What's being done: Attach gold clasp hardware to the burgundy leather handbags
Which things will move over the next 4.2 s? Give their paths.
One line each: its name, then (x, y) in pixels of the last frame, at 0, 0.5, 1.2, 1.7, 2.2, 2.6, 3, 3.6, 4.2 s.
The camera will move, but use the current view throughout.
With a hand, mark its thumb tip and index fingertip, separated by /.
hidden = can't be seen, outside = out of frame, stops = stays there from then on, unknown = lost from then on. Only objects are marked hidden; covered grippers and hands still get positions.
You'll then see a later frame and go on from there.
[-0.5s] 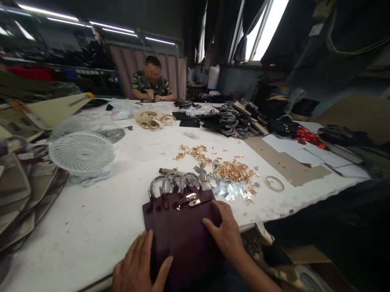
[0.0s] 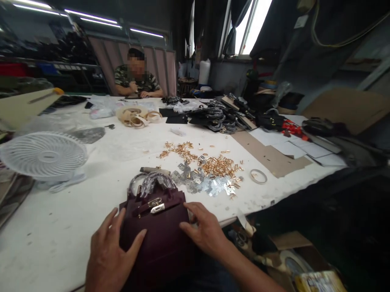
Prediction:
burgundy leather handbag panel: (161, 235) (157, 239) (141, 253) (150, 247) (147, 246) (158, 248) (157, 250) (154, 252) (154, 255)
small gold clasp fitting: hidden (230, 193) (146, 223) (171, 222) (178, 209) (182, 201) (178, 206) (178, 208) (175, 209)
left hand: (141, 229)/(125, 210) (138, 218)/(137, 213) (120, 224)/(128, 219) (162, 218)/(163, 212) (178, 197)/(175, 205) (167, 209)/(168, 197) (167, 208)/(168, 199) (167, 205)/(166, 199) (169, 207)/(166, 203)
right hand: (186, 223)/(186, 205) (229, 196)/(231, 199) (145, 225)/(149, 217) (173, 224)/(170, 223) (169, 216)/(164, 215) (182, 205)/(181, 199) (180, 210)/(177, 204) (179, 213)/(177, 209) (180, 215)/(178, 216)

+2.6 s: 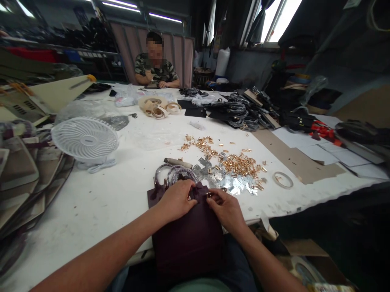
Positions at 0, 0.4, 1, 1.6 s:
small gold clasp fitting: (209, 195) (205, 198) (205, 201) (204, 202)
right hand: (209, 198)/(207, 192) (207, 203)/(204, 197) (207, 206)/(205, 201) (210, 208)/(206, 208)

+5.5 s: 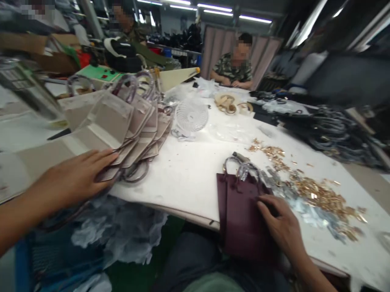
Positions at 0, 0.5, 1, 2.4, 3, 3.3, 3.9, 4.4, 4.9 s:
burgundy leather handbag panel: (64, 146) (128, 118) (128, 118) (128, 118) (128, 118) (128, 118) (128, 118) (128, 118) hidden
burgundy leather handbag panel: (247, 219) (256, 209) (259, 206) (261, 218) (257, 224) (254, 223) (253, 221) (255, 221) (261, 210)
small gold clasp fitting: hidden hidden (351, 222) (259, 192) (243, 198) (244, 196) (240, 196) (237, 190) (235, 188)
right hand: (261, 204)/(261, 200) (307, 207)/(301, 206) (355, 226)/(349, 223) (265, 194)/(259, 198) (247, 200)/(246, 203) (245, 200)/(244, 204) (241, 200)/(238, 198) (239, 195)/(238, 190) (287, 187)/(286, 186)

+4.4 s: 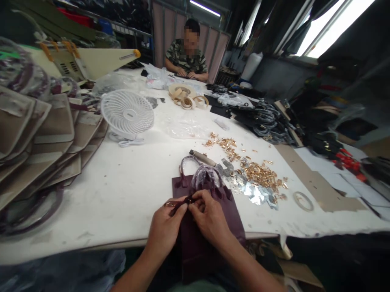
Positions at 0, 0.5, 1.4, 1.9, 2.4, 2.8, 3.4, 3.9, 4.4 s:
burgundy leather handbag panel: (208, 231) (215, 215) (218, 214) (216, 221) (216, 228) (215, 227) (216, 228) (220, 227) (224, 225)
small gold clasp fitting: hidden (238, 179) hidden hidden (233, 195) (231, 198) (231, 198) (232, 198) (236, 193)
left hand: (187, 203)/(188, 197) (192, 199)/(182, 188) (228, 192)/(226, 193) (263, 205)/(251, 194) (222, 199)/(222, 190) (222, 200)/(224, 190) (224, 192)/(225, 187) (228, 193)/(231, 189) (233, 193)/(234, 191)
right hand: (192, 206)/(192, 200) (236, 182)/(236, 181) (217, 216)/(213, 218) (223, 204)/(221, 197) (236, 199)/(232, 195) (233, 200)/(231, 197) (234, 202)/(230, 197) (235, 203)/(232, 202) (234, 201)/(237, 197)

